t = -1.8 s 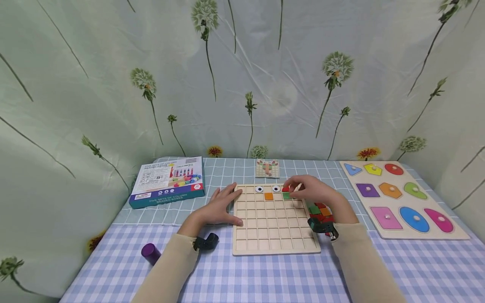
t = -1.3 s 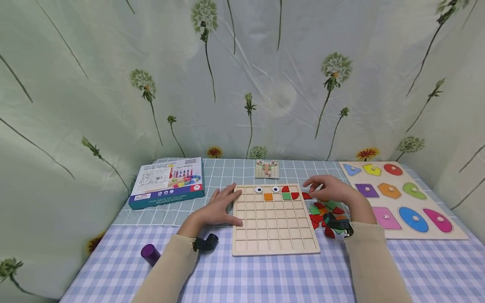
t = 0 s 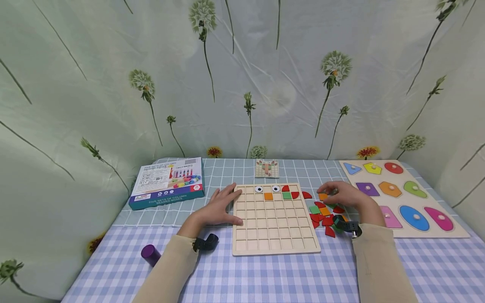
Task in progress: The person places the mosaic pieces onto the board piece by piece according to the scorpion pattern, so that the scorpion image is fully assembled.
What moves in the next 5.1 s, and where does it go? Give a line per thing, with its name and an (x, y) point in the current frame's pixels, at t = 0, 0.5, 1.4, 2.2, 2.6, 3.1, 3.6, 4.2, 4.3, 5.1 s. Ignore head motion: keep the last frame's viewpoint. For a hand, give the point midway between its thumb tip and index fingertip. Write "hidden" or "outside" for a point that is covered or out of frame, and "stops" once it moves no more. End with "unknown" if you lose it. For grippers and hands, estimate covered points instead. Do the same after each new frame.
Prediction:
red quarter-circle tile: (307, 195) (307, 195) (307, 195) (307, 195) (307, 196) (305, 197) (303, 196) (300, 195) (300, 194) (285, 188)
orange square tile: (323, 197) (323, 197) (315, 192) (311, 190) (310, 191) hidden hidden hidden hidden hidden
right hand: (318, 200) (322, 200) (322, 196) (305, 195) (305, 197) (305, 196) (303, 198) (302, 199) (303, 197) (283, 188)

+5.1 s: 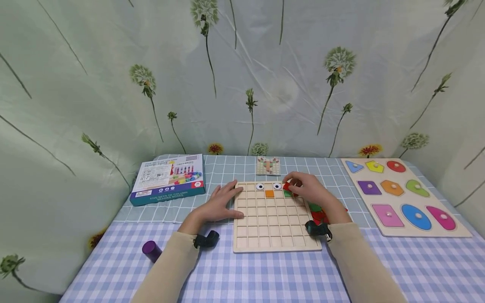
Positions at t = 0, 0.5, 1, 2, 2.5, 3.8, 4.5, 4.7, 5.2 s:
red quarter-circle tile: (286, 186) (279, 189) (277, 193) stops
red quarter-circle tile: hidden hidden hidden hidden hidden hidden (324, 189) (322, 189) (310, 184)
right hand: (284, 186) (276, 189) (274, 193) (280, 189) (307, 185) (317, 203) (315, 199) (314, 197) (310, 185)

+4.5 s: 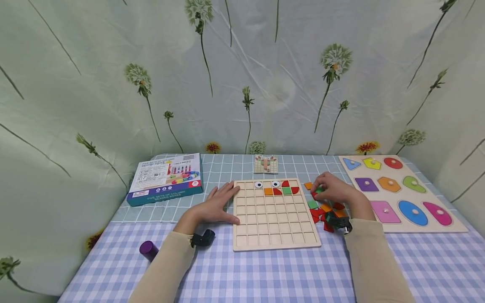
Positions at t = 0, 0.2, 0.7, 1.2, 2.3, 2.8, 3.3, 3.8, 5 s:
red quarter-circle tile: (321, 187) (319, 186) (307, 182) (290, 181) (252, 182) (247, 184) stops
right hand: (312, 197) (312, 195) (308, 183) (289, 182) (250, 180) (245, 183) (244, 184) (246, 184) (297, 204)

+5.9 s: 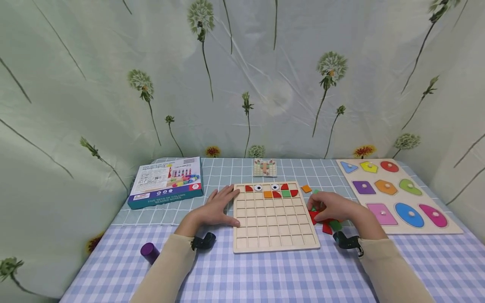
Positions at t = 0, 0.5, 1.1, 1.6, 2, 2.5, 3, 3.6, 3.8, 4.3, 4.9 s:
red quarter-circle tile: (313, 215) (314, 211) (313, 211) (312, 208) (309, 203) (299, 202) (290, 201) (275, 196) (266, 196) (251, 192) (243, 193)
right hand: (311, 218) (312, 213) (310, 213) (309, 210) (305, 204) (296, 205) (286, 201) (270, 195) (262, 194) (248, 190) (239, 190)

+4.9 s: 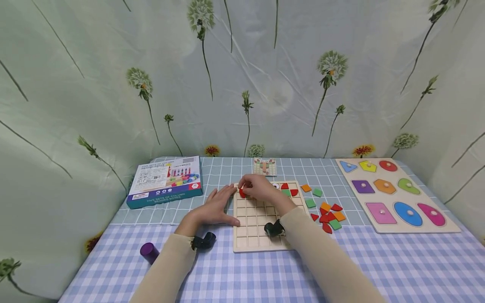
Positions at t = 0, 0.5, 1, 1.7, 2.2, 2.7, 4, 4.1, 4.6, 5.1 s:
right hand: (239, 190) (236, 193) (238, 196) (244, 188) (265, 183) (285, 179) (313, 194) (313, 194) (317, 193) (312, 188)

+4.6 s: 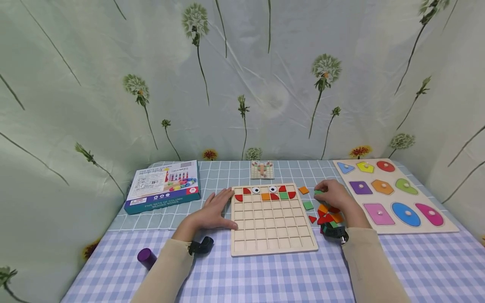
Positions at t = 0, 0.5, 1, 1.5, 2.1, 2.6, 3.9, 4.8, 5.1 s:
green square tile: (318, 193) (314, 188) (309, 183) (297, 184) (284, 190) (272, 194) (249, 195) stops
right hand: (314, 195) (310, 190) (304, 184) (295, 184) (283, 191) (271, 196) (247, 197) stops

